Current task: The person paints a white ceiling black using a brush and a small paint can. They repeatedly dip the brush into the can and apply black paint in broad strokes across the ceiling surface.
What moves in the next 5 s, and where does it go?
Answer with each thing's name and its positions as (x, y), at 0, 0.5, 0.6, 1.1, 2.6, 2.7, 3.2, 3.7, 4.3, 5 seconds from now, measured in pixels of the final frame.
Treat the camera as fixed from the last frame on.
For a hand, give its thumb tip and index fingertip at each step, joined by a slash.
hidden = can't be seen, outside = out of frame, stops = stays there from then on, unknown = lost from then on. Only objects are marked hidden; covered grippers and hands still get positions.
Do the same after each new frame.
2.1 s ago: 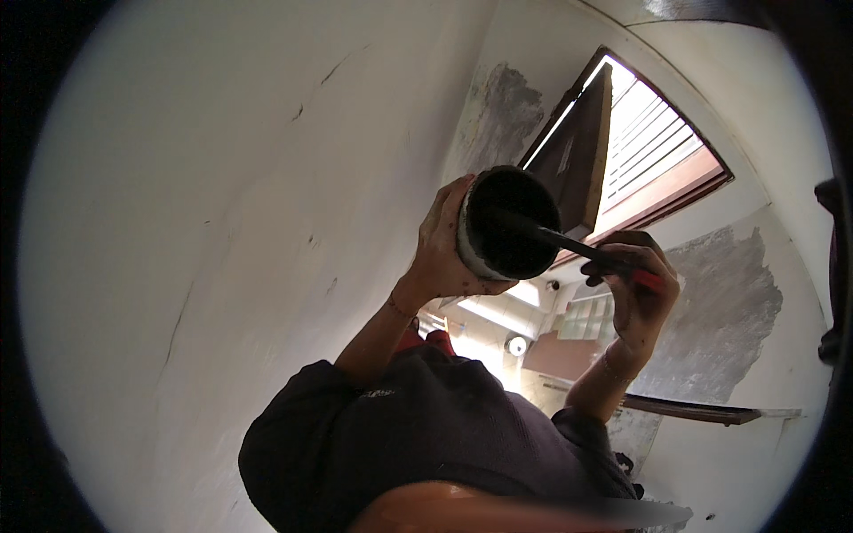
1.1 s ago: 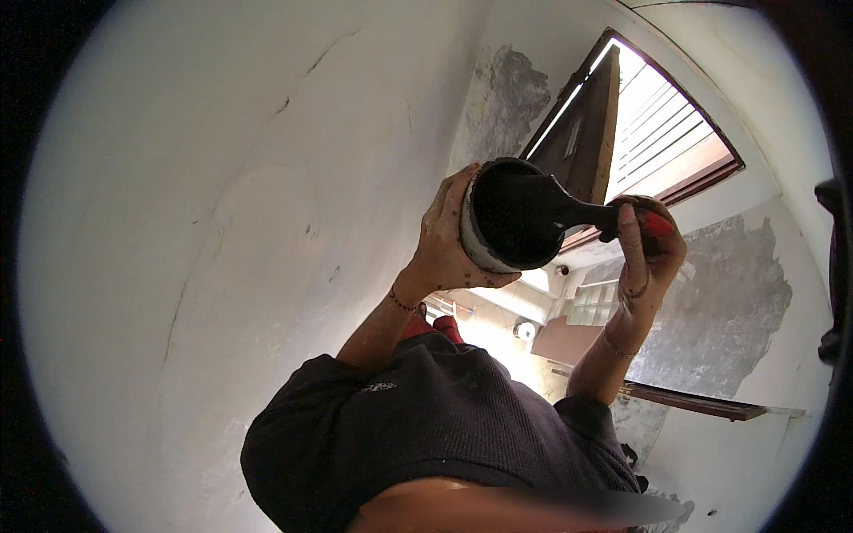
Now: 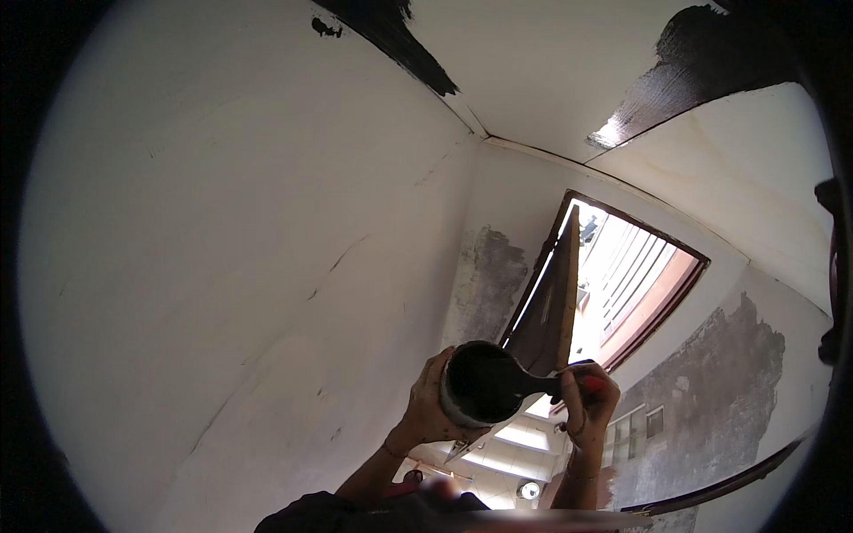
small round paint can: (481, 384) (483, 381) (484, 382) (485, 386) (476, 381) (471, 377) (434, 378) (402, 411) (380, 423) (388, 420)
paintbrush with red-tipped handle: (538, 384) (544, 378) (546, 374) (540, 386) (546, 375) (538, 375) (539, 337) (584, 181) (576, 162) (581, 161)
left hand: (486, 430)/(451, 346) (489, 426)/(453, 344) (491, 426)/(452, 342) (491, 430)/(460, 347) (485, 424)/(455, 352) (479, 420)/(446, 349) (445, 418)/(407, 353) (411, 453)/(363, 387) (396, 463)/(349, 401) (399, 456)/(358, 396)
right hand: (565, 375)/(563, 376) (572, 372)/(572, 367) (579, 371)/(579, 364) (570, 377)/(572, 369) (590, 378)/(579, 371) (583, 397)/(572, 387) (556, 368)/(545, 355) (586, 193)/(581, 188) (575, 164)/(572, 160) (585, 170)/(582, 169)

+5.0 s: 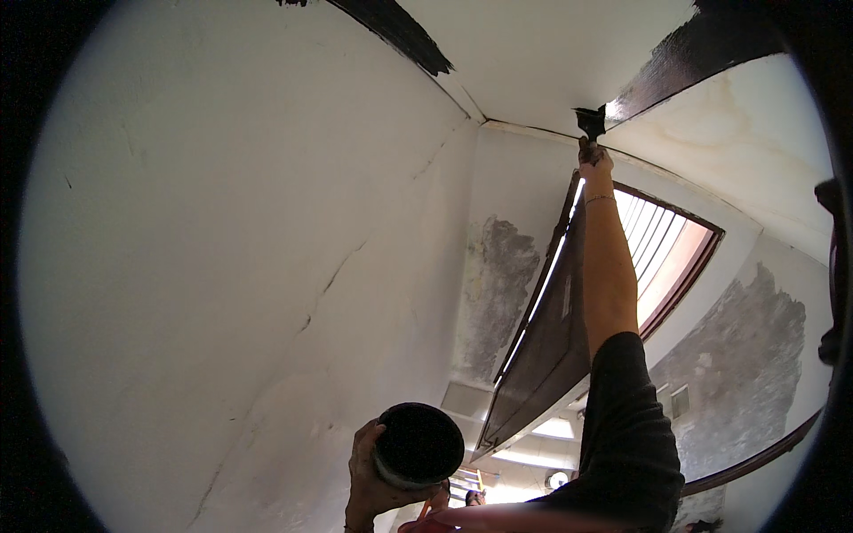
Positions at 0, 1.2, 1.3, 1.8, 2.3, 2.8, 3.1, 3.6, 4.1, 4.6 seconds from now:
paintbrush with red-tipped handle: (592, 136) (602, 127) (606, 125) (614, 121) (605, 118) (624, 104) (601, 115) (604, 126) (605, 105) (677, 70)
left hand: (434, 483)/(381, 424) (438, 492)/(375, 426) (437, 491)/(377, 426) (443, 491)/(383, 428) (445, 498)/(385, 429) (447, 504)/(391, 428) (447, 502)/(391, 429) (443, 502)/(388, 431) (437, 495)/(391, 427) (447, 502)/(388, 425)
right hand: (597, 146)/(594, 145) (605, 136)/(600, 131) (606, 144)/(599, 137) (618, 133)/(610, 127) (618, 132)/(621, 134) (635, 119)/(637, 119) (612, 123)/(611, 120) (612, 141)/(611, 134) (607, 121)/(607, 118) (694, 109)/(695, 97)

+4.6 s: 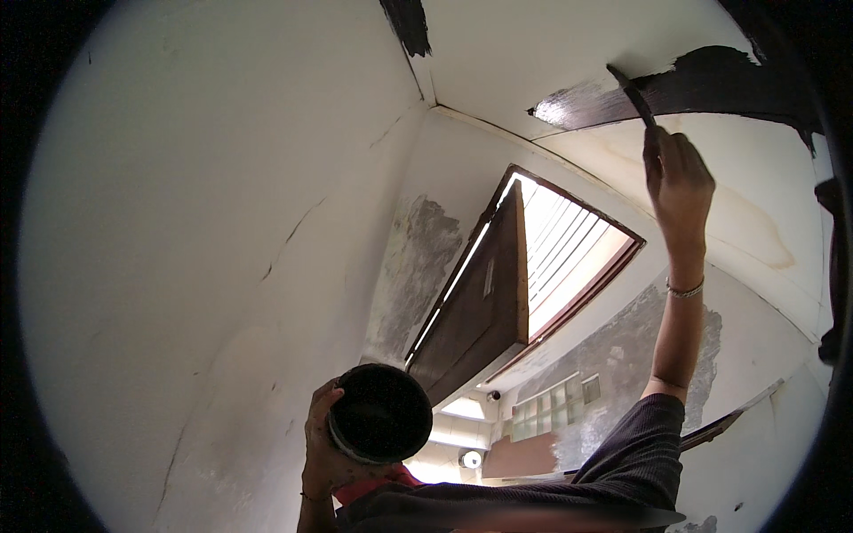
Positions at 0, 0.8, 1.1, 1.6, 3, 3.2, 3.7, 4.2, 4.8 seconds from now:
small round paint can: (381, 413) (393, 412) (393, 413) (402, 412) (427, 416) (425, 418) (424, 416) (440, 416) (433, 415)
paintbrush with red-tipped handle: (641, 107) (578, 111) (643, 97) (689, 101) (618, 103) (685, 105) (727, 97) (762, 98) (687, 216)
left hand: (398, 463)/(339, 386) (403, 461)/(356, 389) (399, 454)/(354, 383) (407, 461)/(365, 380) (428, 469)/(396, 389) (423, 464)/(387, 378) (424, 470)/(389, 382) (435, 467)/(410, 380) (432, 467)/(400, 379)
right hand: (646, 139)/(650, 130) (593, 127)/(594, 123) (646, 129)/(651, 121) (701, 129)/(706, 118) (630, 116)/(636, 118) (692, 129)/(698, 121) (742, 125)/(752, 117) (776, 123)/(789, 114) (705, 256)/(693, 257)

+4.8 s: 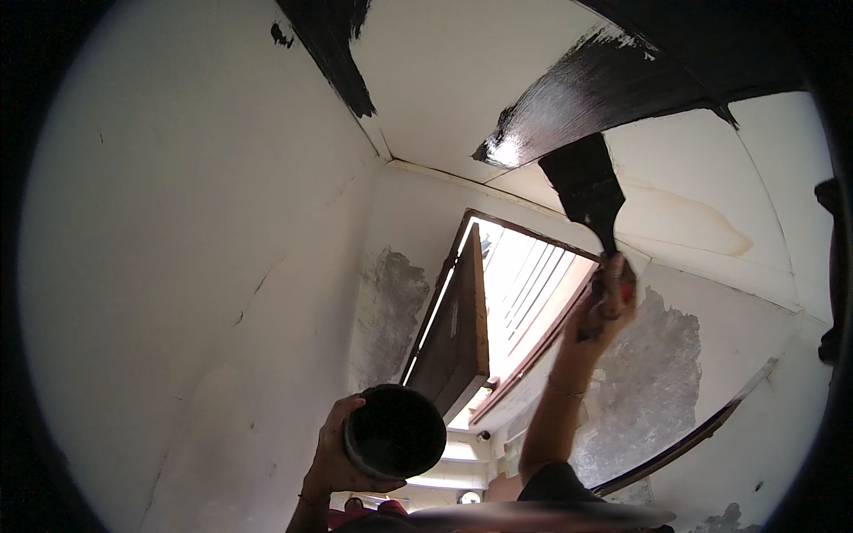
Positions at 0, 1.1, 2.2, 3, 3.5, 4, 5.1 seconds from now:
small round paint can: (395, 432) (356, 436) hidden (369, 439) (359, 444) stops
paintbrush with red-tipped handle: (600, 220) (584, 130) (601, 116) (606, 131) (519, 165) (484, 195) (584, 187)
left hand: (401, 482)/(361, 399) (375, 485)/(313, 407) unknown
right hand: (623, 252)/(614, 256) (575, 162)/(542, 172) (595, 145)/(556, 169) (588, 166)/(554, 185) (513, 186)/(491, 202) (483, 201)/(471, 203) (576, 245)/(550, 235)

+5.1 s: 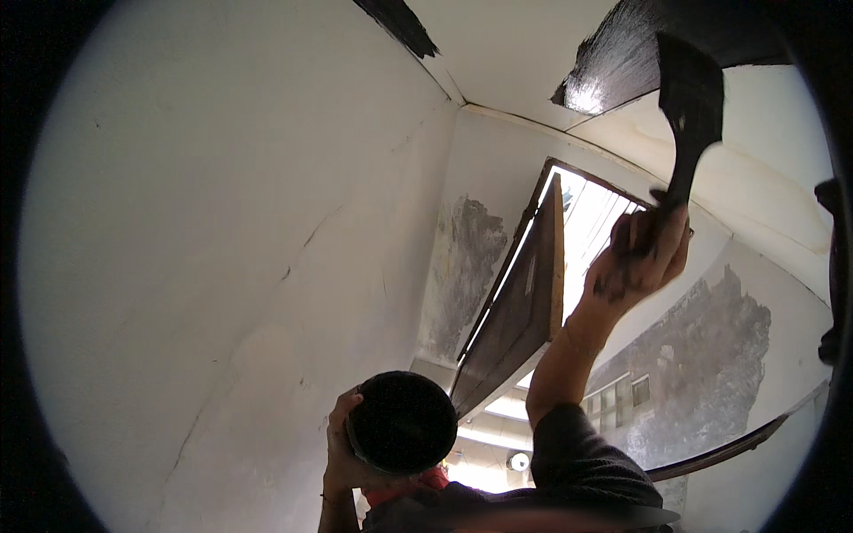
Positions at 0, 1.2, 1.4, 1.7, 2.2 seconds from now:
small round paint can: (401, 424) (448, 401) (453, 406) (455, 411) (467, 405)
paintbrush with red-tipped handle: (692, 144) (521, 413) (492, 415) (464, 410) (497, 402)
left hand: (413, 482)/(352, 395) (460, 444)/(411, 371) (465, 441)/(427, 377) (471, 444)/(434, 381) (476, 442)/(433, 373)
right hand: (681, 216)/(650, 198) (550, 413)/(541, 415) (495, 423)/(504, 415) (459, 418)/(473, 400) (498, 410)/(512, 398)

